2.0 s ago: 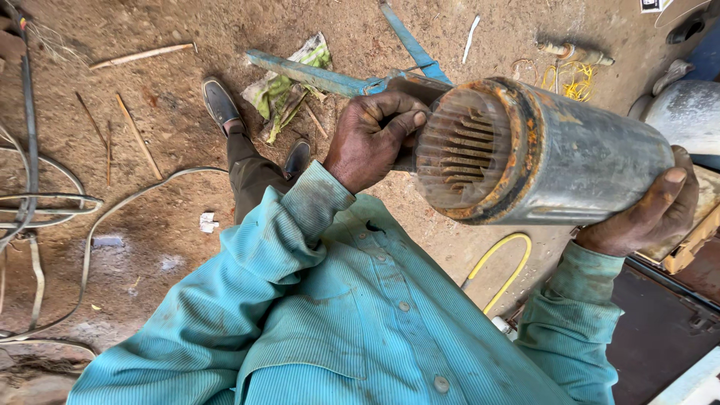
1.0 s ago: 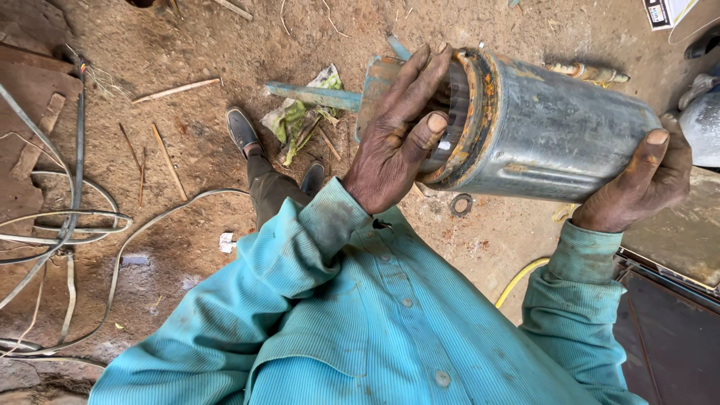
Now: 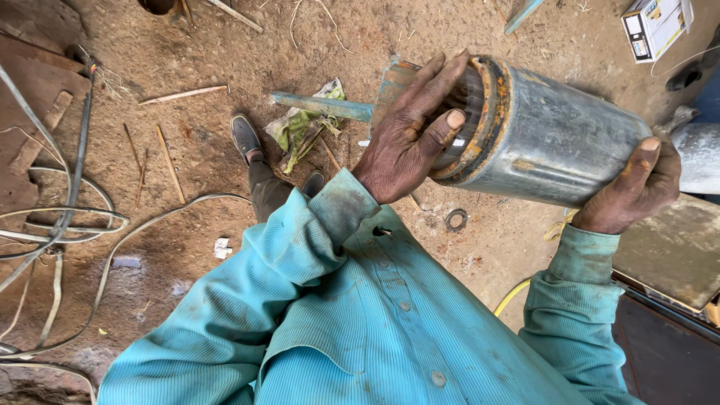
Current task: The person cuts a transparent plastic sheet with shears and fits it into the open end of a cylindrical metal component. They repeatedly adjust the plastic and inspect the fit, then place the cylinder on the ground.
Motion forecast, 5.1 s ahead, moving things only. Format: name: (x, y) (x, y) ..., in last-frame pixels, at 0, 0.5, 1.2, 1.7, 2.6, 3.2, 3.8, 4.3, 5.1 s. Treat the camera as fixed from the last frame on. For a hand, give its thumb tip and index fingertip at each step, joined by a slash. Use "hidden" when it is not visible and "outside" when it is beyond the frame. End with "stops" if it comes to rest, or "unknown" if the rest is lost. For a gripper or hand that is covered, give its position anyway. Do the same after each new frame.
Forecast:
rusty cylindrical metal motor housing: (546, 135) (539, 142) (536, 144) (539, 145) (539, 142) (540, 141) (540, 149) (539, 156) (559, 149)
transparent plastic strip: (452, 121) (450, 124) (441, 122) (446, 122) (444, 119) (448, 118) (456, 122) (456, 128) (481, 123)
left hand: (458, 121)/(459, 64) (450, 134)/(431, 146) (425, 174)/(419, 174) (418, 171)/(412, 171) (423, 168)/(425, 157) (424, 168)/(430, 157) (434, 171)/(437, 163) (437, 176)/(440, 174) (454, 163)/(451, 164)
right hand: (653, 149)/(641, 140) (650, 155)/(645, 138) (639, 157)/(639, 139) (639, 155)/(641, 138) (637, 153)/(642, 136) (638, 154)/(640, 138) (640, 157)/(643, 145) (633, 162)/(638, 149) (649, 156)/(656, 144)

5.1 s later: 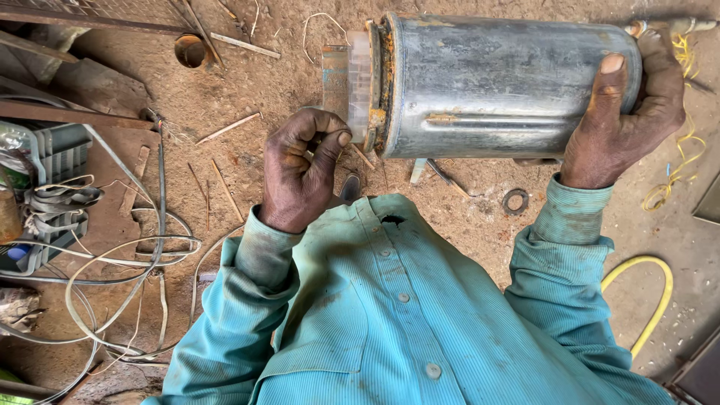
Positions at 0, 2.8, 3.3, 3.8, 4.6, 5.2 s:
rusty cylindrical metal motor housing: (504, 88) (515, 125) (484, 122) (427, 116) stops
transparent plastic strip: (359, 87) (392, 106) (233, 29) outside outside (224, 26)
left hand: (345, 135)/(342, 137) (339, 43)/(346, 52) (237, 51)/(241, 59) (165, 70)/(156, 56) (95, 53)/(91, 32) (58, 203)/(56, 192)
right hand: (610, 61)/(640, 42) (634, 131)/(672, 122) unknown

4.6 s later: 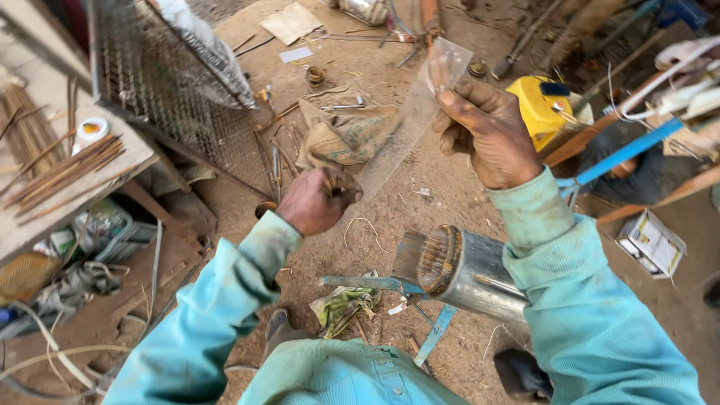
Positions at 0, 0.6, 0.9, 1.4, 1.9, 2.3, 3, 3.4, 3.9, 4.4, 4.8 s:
transparent plastic strip: (407, 124) (393, 203) (390, 222) (375, 236) (361, 248) (360, 226) (376, 186) (392, 200) stops
large metal shears: hidden outside outside outside outside outside (331, 252) (344, 254) stops
left hand: (349, 198)/(350, 190) (188, 277)/(189, 268) (25, 320)/(32, 315) outside outside outside (316, 314)/(317, 303) (327, 310)/(321, 304) (329, 311)/(322, 308) stops
right hand: (451, 104)/(445, 106) (431, 183)/(428, 187) (429, 204)/(425, 205) (412, 224)/(393, 230) (384, 258)/(381, 248) (366, 232)/(371, 213) (374, 222)/(393, 196) (386, 229)/(406, 206) (384, 234)/(403, 209) stops

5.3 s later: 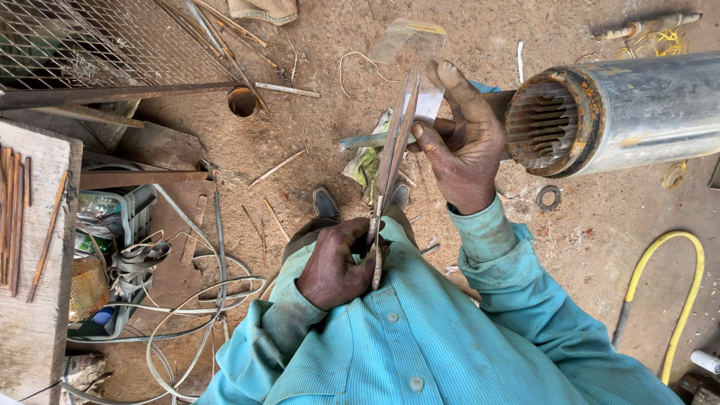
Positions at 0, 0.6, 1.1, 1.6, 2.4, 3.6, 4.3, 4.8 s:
transparent plastic strip: (419, 62) (413, 62) (417, 46) (415, 41) (431, 25) (435, 21) (454, 4) outside
large metal shears: (382, 194) (381, 191) (381, 188) (381, 183) (384, 188) (389, 183) (393, 186) (395, 184)
right hand: (419, 128)/(448, 71) (412, 135)/(443, 77) (411, 148)/(439, 94) (408, 156)/(432, 103) (424, 113)/(451, 50) (416, 138)/(437, 89) (450, 96)/(482, 37) (451, 104)/(494, 35)

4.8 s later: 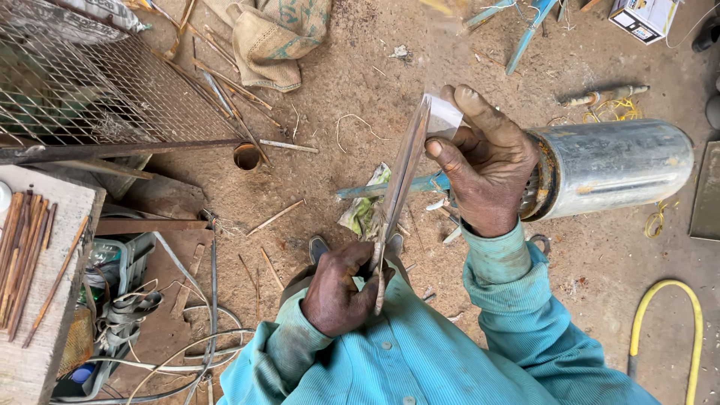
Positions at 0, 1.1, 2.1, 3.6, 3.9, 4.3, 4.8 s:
transparent plastic strip: (448, 70) (443, 71) (464, 53) (470, 32) (487, 22) (495, 15) (476, 41)
large metal shears: (389, 216) (390, 202) (395, 208) (401, 179) (405, 187) (404, 182) (408, 170)
left hand: (380, 278)/(382, 267) (380, 269)/(388, 253) (380, 270)/(378, 257) (384, 248)/(392, 237) (389, 252)/(390, 242) (387, 250)/(388, 240) (384, 243)/(383, 233)
right hand: (432, 147)/(462, 95) (418, 169)/(437, 127) (444, 133)/(474, 87) (428, 154)/(448, 115) (460, 110)/(493, 67) (450, 117)/(481, 74) (443, 128)/(466, 90)

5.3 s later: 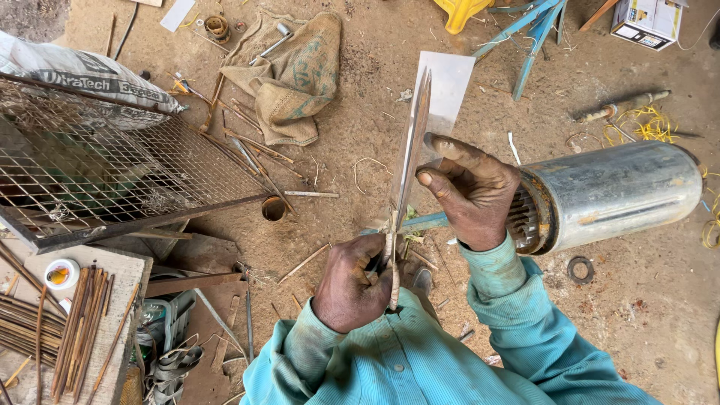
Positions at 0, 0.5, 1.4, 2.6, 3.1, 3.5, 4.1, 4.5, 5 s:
transparent plastic strip: (439, 101) (434, 117) (374, 146) (402, 187) (431, 256) (495, 244) (508, 250) (481, 258) (483, 252)
large metal shears: (399, 206) (400, 198) (203, 316) (62, 398) hidden hidden hidden hidden hidden
left hand: (387, 272)/(387, 262) (391, 262)/(395, 251) (256, 302)/(256, 296) (158, 306)/(156, 297) (417, 260)/(428, 240) (461, 218)/(475, 205) (463, 210)/(481, 195) (454, 213)/(473, 203) (457, 224)/(469, 202)
right hand: (424, 177)/(437, 145) (423, 181)/(432, 151) (386, 163)/(391, 130) (403, 231)/(411, 206) (446, 268)/(441, 249) (493, 308)/(495, 245) (512, 316)/(507, 267) (474, 316)/(485, 287) (489, 300)/(497, 301)

